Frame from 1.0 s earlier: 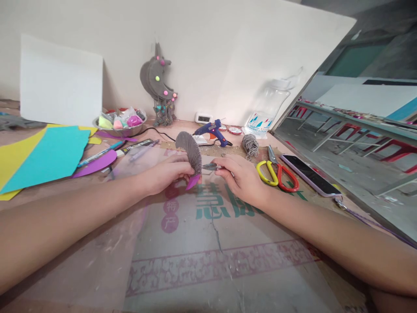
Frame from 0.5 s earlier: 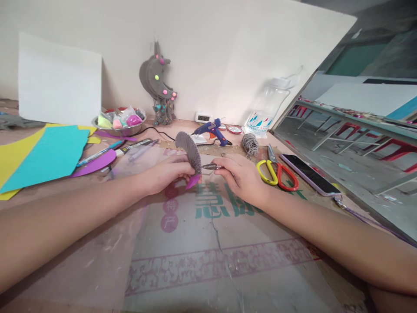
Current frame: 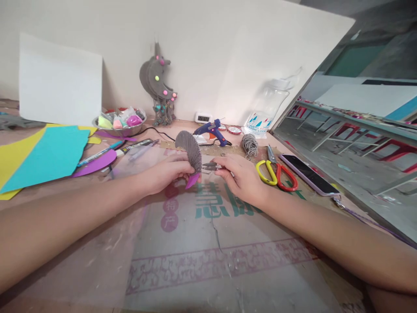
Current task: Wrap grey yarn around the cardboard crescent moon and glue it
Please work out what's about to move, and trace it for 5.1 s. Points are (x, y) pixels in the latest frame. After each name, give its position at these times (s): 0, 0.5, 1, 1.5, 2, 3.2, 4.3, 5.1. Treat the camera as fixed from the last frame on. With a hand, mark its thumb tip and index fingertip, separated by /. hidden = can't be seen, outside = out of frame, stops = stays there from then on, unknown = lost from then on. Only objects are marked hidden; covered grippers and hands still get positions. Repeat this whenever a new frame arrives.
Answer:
yarn-wrapped crescent moon with purple tip: (194, 153) (194, 154) (193, 152) (193, 151) (193, 152) (192, 153) (211, 147) (197, 147)
small metal thread snips: (212, 166) (212, 167) (213, 166) (212, 167) (212, 168) (218, 162) (225, 168) (228, 168)
left hand: (194, 173)/(196, 174) (195, 173)/(195, 173) (196, 172)/(192, 171) (197, 170)/(190, 168) (196, 170)/(190, 168) (192, 173)/(197, 171) (201, 166)/(199, 174) (199, 155)/(194, 170)
right hand: (216, 170)/(212, 164) (216, 170)/(212, 164) (217, 171)/(213, 164) (216, 171)/(213, 165) (216, 171)/(212, 166) (217, 168)/(216, 158) (203, 171)/(211, 174) (210, 165)/(212, 172)

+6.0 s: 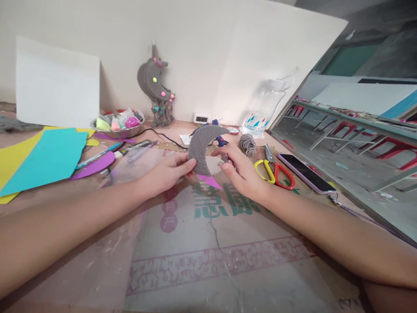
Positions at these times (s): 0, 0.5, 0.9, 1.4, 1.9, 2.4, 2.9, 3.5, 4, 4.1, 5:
yarn-wrapped crescent moon with purple tip: (197, 149) (198, 148) (199, 148) (201, 151) (200, 150) (199, 150) (200, 151) (204, 155) (204, 156) (204, 156) (199, 148)
small metal thread snips: (225, 159) (216, 162) (216, 161) (217, 165) (218, 162) (215, 163) (216, 164) (226, 168) (225, 170) (225, 171) (213, 166)
left hand: (201, 162)/(198, 173) (201, 160)/(198, 172) (200, 161)/(197, 173) (200, 164)/(204, 174) (199, 163)/(200, 173) (199, 164)/(198, 174) (200, 165)/(201, 176) (205, 174)/(202, 182) (203, 172)/(200, 183) (203, 170)/(199, 182) (198, 160)/(193, 170)
right hand: (220, 164)/(213, 156) (218, 165)/(213, 161) (218, 164)/(215, 163) (218, 168)/(215, 165) (220, 165)/(216, 164) (218, 166)/(213, 165) (218, 167)/(214, 167) (210, 168)/(216, 175) (210, 170)/(214, 177) (210, 170)/(214, 177) (213, 171)/(214, 163)

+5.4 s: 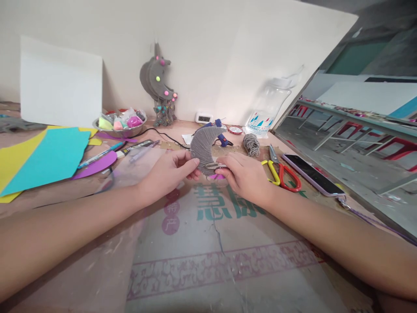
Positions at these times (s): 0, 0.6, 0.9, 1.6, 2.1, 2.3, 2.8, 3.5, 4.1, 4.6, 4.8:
small metal thread snips: (216, 166) (216, 168) (216, 165) (216, 167) (221, 164) (227, 170) stops
left hand: (201, 160)/(196, 171) (202, 162)/(197, 173) (201, 160)/(196, 171) (205, 162)/(201, 173) (203, 160)/(199, 173) (203, 161)/(200, 175) (208, 176)/(207, 181) (203, 163)/(200, 178) (203, 173)/(205, 180) stops
right hand: (216, 171)/(217, 164) (216, 171)/(217, 164) (217, 170)/(217, 164) (215, 172)/(215, 165) (215, 170)/(216, 162) (213, 171)/(214, 175) stops

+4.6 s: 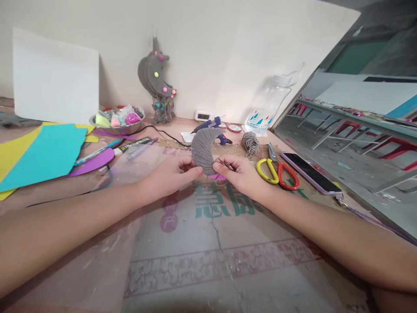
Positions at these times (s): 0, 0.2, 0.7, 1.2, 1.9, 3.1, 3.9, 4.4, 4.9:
yarn-wrapped crescent moon with purple tip: (202, 150) (202, 149) (199, 149) (195, 146) stops
small metal thread snips: (228, 166) (228, 166) (227, 168) (214, 167) stops
left hand: (203, 169)/(202, 178) (202, 170)/(202, 178) (202, 160)/(198, 172) (199, 157)/(196, 168) stops
right hand: (212, 165)/(216, 174) (212, 165)/(216, 174) (212, 167)/(214, 170) (214, 173)/(212, 163) (214, 172)/(214, 167) stops

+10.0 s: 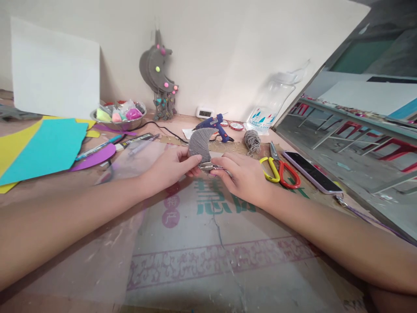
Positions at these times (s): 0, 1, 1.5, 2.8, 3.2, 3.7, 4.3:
yarn-wrapped crescent moon with purple tip: (199, 145) (197, 144) (200, 145) (200, 141) (198, 140) (197, 139) (195, 138)
small metal thread snips: (212, 167) (225, 161) (227, 167) (231, 165) (229, 168) (231, 156) (220, 161)
left hand: (205, 157)/(201, 168) (202, 152)/(199, 164) (209, 166)/(205, 172) (205, 160)/(199, 170) (207, 161)/(206, 166) (201, 157)/(204, 160) (199, 155)/(201, 158)
right hand: (214, 171)/(213, 165) (216, 166)/(216, 156) (212, 169)/(213, 171) (215, 163)/(213, 168) (213, 169)/(212, 171) (224, 163)/(217, 150) (219, 166)/(214, 158)

